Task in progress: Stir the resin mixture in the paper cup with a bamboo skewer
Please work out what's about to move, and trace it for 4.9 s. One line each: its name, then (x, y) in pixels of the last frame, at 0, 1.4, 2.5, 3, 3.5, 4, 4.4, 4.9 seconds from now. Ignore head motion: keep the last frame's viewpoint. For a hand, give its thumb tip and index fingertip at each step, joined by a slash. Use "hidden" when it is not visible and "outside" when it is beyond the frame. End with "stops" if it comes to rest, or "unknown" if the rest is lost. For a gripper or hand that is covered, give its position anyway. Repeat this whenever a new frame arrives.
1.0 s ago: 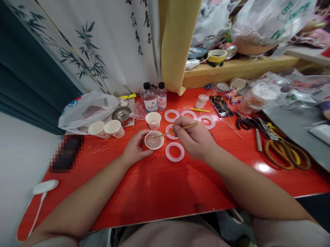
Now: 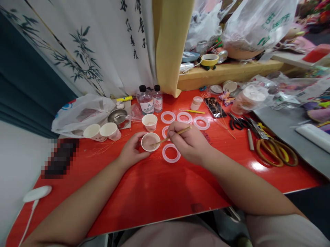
bamboo skewer: (171, 137) (172, 136) (172, 129) (170, 128) (169, 133) stops
right hand: (170, 135)/(170, 140) (171, 134)/(172, 139) (172, 127)/(170, 132) (173, 127)/(171, 131) (171, 130)/(170, 135) stops

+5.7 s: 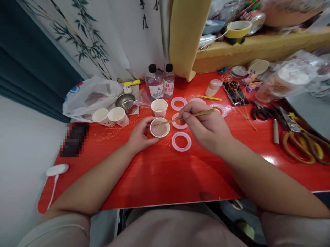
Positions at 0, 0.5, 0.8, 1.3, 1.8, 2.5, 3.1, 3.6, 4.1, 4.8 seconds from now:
bamboo skewer: (184, 117) (187, 116) (186, 121) (187, 116) (187, 119) (186, 117) (186, 116) (185, 121) (195, 115) (197, 120)
right hand: (184, 116)/(182, 122) (185, 116)/(182, 122) (184, 117)/(182, 123) (185, 116)/(183, 122) (184, 116)/(182, 122) (184, 117)/(182, 122) (184, 114)/(183, 120) (182, 116)/(182, 123) (189, 111)/(188, 119) (199, 114)/(193, 121)

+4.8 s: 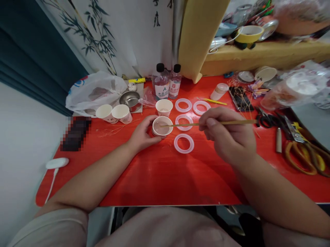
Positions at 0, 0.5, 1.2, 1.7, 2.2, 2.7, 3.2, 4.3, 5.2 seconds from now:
bamboo skewer: (206, 124) (207, 128) (205, 121) (219, 115) (210, 129) (203, 130) (197, 120) (200, 129) (213, 113)
right hand: (209, 118)/(202, 125) (213, 124)/(207, 128) (215, 111)/(213, 119) (238, 105)/(235, 112) (211, 123)/(205, 129) (205, 126)/(200, 132) (211, 112)/(210, 117) (197, 125)/(196, 131) (231, 104)/(230, 111)

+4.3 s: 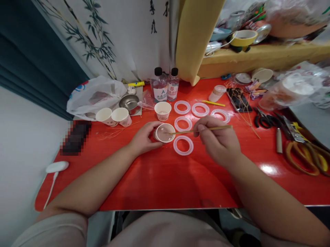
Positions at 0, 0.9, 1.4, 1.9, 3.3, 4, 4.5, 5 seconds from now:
bamboo skewer: (197, 130) (209, 115) (213, 116) (210, 149) (197, 155) (196, 149) (181, 126) (185, 125)
paper cup of resin mixture: (165, 133) (163, 130) (163, 131) (161, 135) (165, 140) (166, 137) (162, 133) (162, 132)
left hand: (163, 142)/(163, 125) (166, 142)/(162, 123) (166, 141)/(161, 122) (163, 146)/(160, 126) (162, 150)/(163, 131) (163, 148)/(164, 129) (162, 141)/(162, 124) (163, 141)/(162, 123)
right hand: (194, 127)/(193, 132) (226, 106)/(225, 112) (226, 109)/(227, 114) (211, 150)/(209, 152) (199, 155)/(196, 160) (199, 149)/(194, 155) (177, 122)/(176, 130) (182, 121)/(181, 128)

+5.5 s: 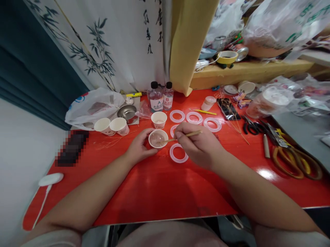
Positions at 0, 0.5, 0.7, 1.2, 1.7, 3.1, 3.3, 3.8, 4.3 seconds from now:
right hand: (177, 135)/(177, 141) (179, 128)/(177, 135) (179, 131)/(178, 138) (179, 128)/(179, 136) (178, 129)/(177, 135) stops

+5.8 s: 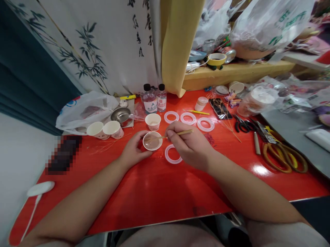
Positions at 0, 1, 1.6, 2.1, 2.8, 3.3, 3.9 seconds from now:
bamboo skewer: (171, 136) (173, 135) (171, 142) (172, 140) (173, 136) stops
right hand: (168, 132)/(169, 140) (169, 131)/(170, 139) (166, 139)/(169, 148) (167, 135)/(169, 143) (168, 132)/(169, 140) (167, 133)/(167, 140) (169, 131)/(166, 137)

